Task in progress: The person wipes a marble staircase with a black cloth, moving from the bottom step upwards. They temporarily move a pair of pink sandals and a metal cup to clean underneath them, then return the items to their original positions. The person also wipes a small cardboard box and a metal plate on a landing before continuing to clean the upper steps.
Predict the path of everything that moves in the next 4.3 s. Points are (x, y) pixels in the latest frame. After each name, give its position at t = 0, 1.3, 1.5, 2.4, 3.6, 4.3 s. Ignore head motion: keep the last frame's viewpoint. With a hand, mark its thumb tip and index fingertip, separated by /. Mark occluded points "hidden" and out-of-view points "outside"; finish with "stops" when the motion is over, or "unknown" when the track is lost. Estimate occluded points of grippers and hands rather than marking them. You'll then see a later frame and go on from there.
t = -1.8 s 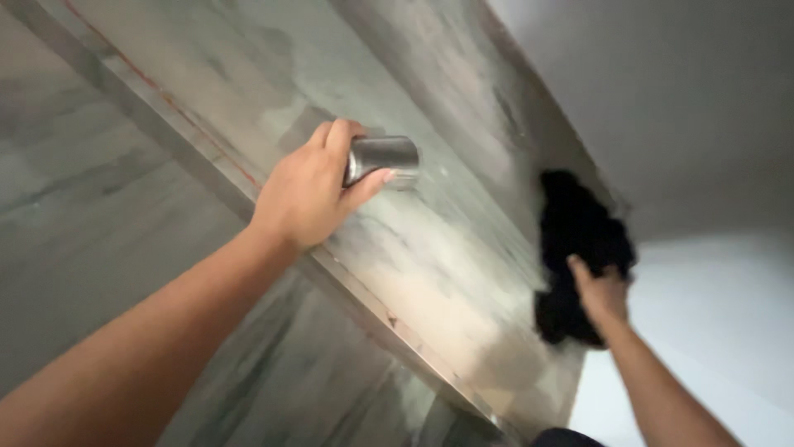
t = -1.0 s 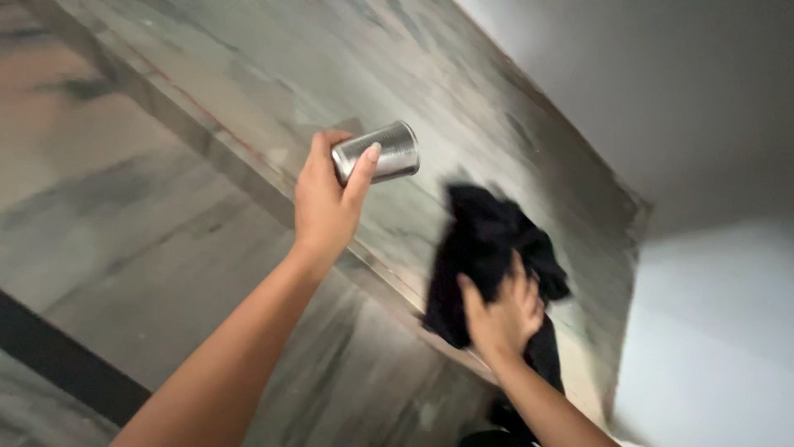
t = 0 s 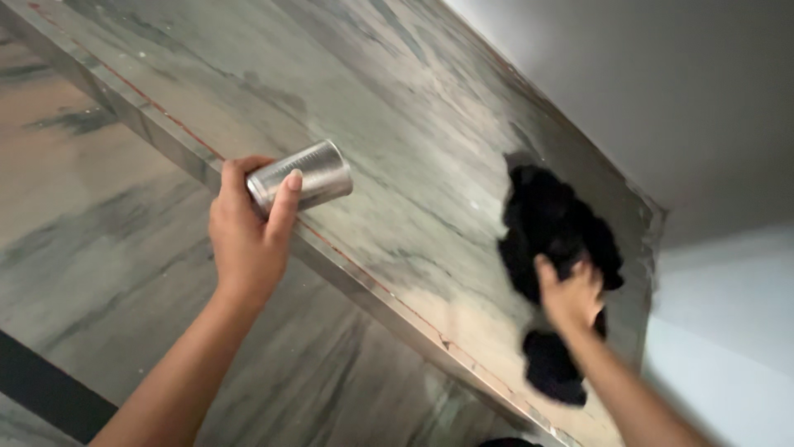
stainless steel cup: (301, 179) (340, 189) (365, 187) (374, 155) (260, 112) (168, 132)
black cloth: (556, 255) (587, 306) (505, 311) (567, 328) (349, 224) (459, 207)
left hand: (295, 176)/(269, 166) (336, 184)/(311, 171) (363, 182)/(332, 167) (362, 145)/(328, 139) (226, 112)/(217, 115) (114, 129)/(117, 137)
right hand: (538, 259)/(587, 249) (581, 320)/(630, 321) (497, 336)/(536, 307) (618, 323)/(608, 314) (302, 255)/(317, 196) (486, 220)/(518, 176)

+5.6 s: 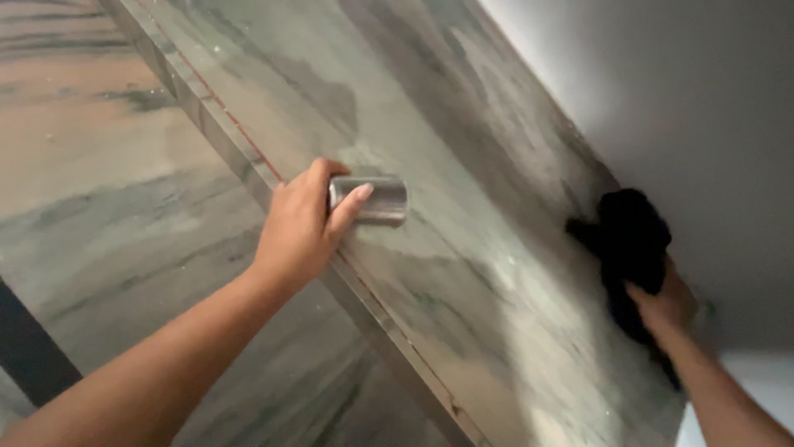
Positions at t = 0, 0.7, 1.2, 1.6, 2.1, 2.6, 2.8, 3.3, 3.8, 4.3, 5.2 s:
stainless steel cup: (368, 201) (380, 188) (363, 186) (354, 128) (347, 122) (340, 123) (337, 124) (264, 109) (293, 168) (321, 199) (314, 132)
black cloth: (633, 258) (463, 71) (588, 226) (590, 199) (491, 52) (458, 109) (557, 175) (544, 221) (320, 213) (397, 403) (494, 306)
left hand: (367, 191)/(343, 175) (375, 189)/(354, 170) (360, 188)/(338, 163) (348, 120)/(326, 112) (340, 112)/(316, 109) (330, 110)/(306, 107) (324, 108)/(303, 104) (236, 79)/(222, 87) (296, 140)/(233, 117) (353, 168)/(274, 146) (345, 111)/(309, 88)
right hand: (617, 278)/(658, 241) (460, 111)/(478, 57) (583, 254)/(627, 227) (570, 220)/(608, 181) (468, 68)/(497, 25) (475, 153)/(481, 100) (557, 205)/(582, 166) (512, 244)/(555, 210) (335, 254)/(320, 187) (435, 413)/(405, 347) (475, 394)/(491, 297)

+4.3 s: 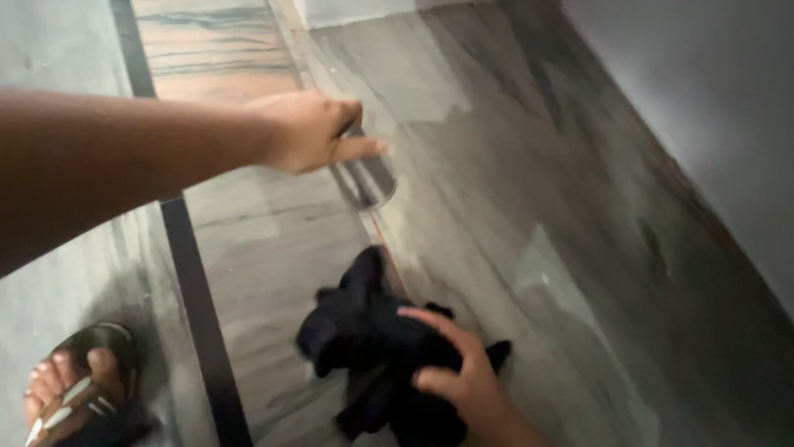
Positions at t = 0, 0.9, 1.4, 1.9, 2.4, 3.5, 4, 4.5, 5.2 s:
stainless steel cup: (365, 171) (381, 128) (339, 79) (358, 59) (365, 61) (365, 57) (363, 53) (365, 53) outside
black cloth: (391, 354) (520, 317) (502, 169) (555, 103) (562, 28) (488, 78) (562, 39) (472, 44) (349, 137)
left hand: (385, 147)/(343, 130) (403, 112)/(388, 96) (339, 52)/(333, 59) (351, 40)/(352, 48) (358, 55)/(352, 54) (357, 49)/(349, 50) (356, 48)/(351, 45) (357, 43)/(358, 40) outside
right hand: (419, 374)/(412, 314) (477, 391)/(521, 309) (457, 178)/(512, 142) (519, 92)/(572, 81) (526, 5)/(575, 2) (483, 108)/(492, 66) (531, 19)/(578, 8) (446, 52)/(464, 18) (362, 191)/(332, 139)

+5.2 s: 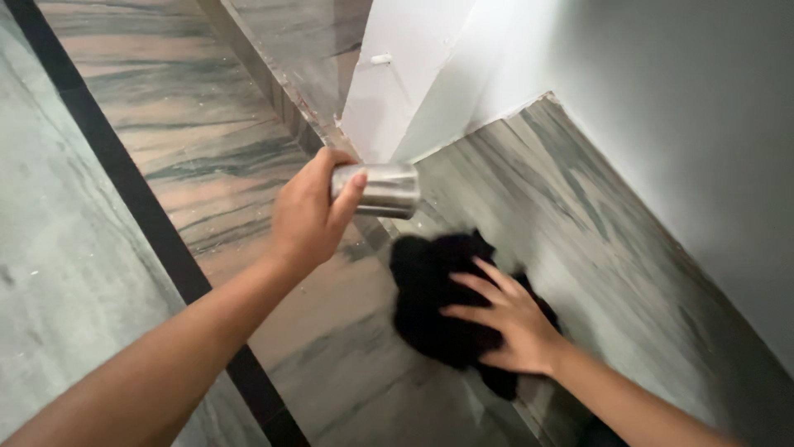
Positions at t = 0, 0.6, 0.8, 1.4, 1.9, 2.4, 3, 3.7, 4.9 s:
stainless steel cup: (376, 190) (288, 162) (244, 151) (229, 148) (216, 144) (267, 186) (424, 217) (463, 214) (468, 208)
black cloth: (459, 304) (526, 237) (461, 246) (356, 208) (324, 146) (450, 326) (409, 290) (491, 418) (488, 339)
left hand: (362, 173)/(350, 163) (277, 148)/(271, 148) (232, 140)/(226, 144) (221, 137)/(216, 141) (216, 131)/(214, 137) (282, 158)/(269, 162) (435, 197)/(405, 169) (452, 197)/(454, 165) (467, 259)/(482, 221)
right hand: (487, 360)/(450, 314) (489, 237)/(513, 205) (442, 276)/(445, 224) (321, 244)/(307, 189) (312, 191)/(296, 151) (437, 382)/(428, 334) (383, 312)/(366, 267) outside (520, 341)/(512, 310)

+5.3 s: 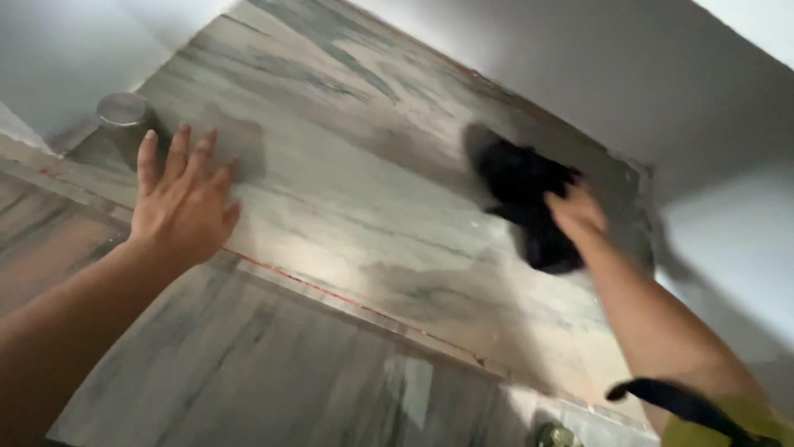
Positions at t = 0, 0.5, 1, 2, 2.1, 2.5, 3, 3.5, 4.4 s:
black cloth: (533, 201) (568, 341) (335, 301) outside outside outside outside outside hidden
left hand: (233, 205)/(229, 160) (257, 174)/(254, 135) (163, 153)/(173, 111) outside outside outside outside unknown
right hand: (543, 188)/(564, 173) (543, 333)/(582, 317) (351, 275)/(356, 255) unknown

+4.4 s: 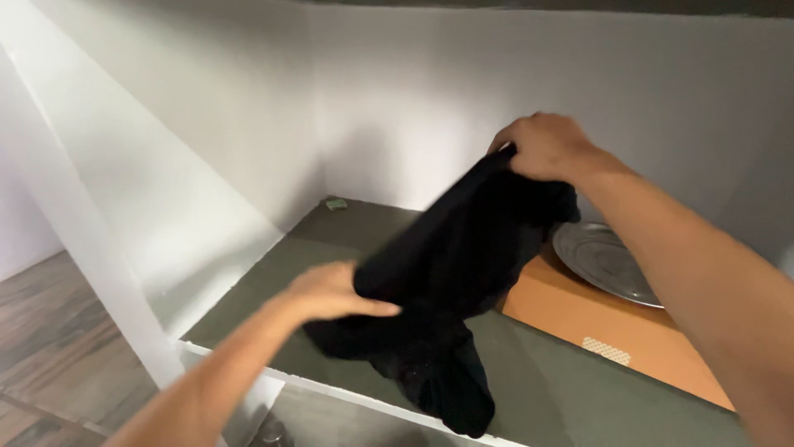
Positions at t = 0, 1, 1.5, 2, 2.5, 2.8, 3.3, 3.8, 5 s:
black cloth: (440, 279) (386, 302) (384, 318) (378, 327) (396, 305) (390, 338) (389, 339) (467, 369) (613, 412)
left hand: (394, 311)/(378, 280) (289, 360)/(310, 333) (316, 277)/(289, 275) (316, 255)/(284, 235) (312, 245)/(325, 230) (313, 310)/(311, 289) (315, 310)/(298, 291) (379, 314)/(374, 294) (530, 264)/(517, 275)
right hand: (520, 165)/(494, 158) (505, 351)/(485, 339) (434, 276)/(443, 252) (405, 271)/(393, 243) (457, 233)/(452, 218) (453, 309)/(433, 274) (398, 357)/(389, 301) (517, 411)/(499, 353) outside/(765, 422)

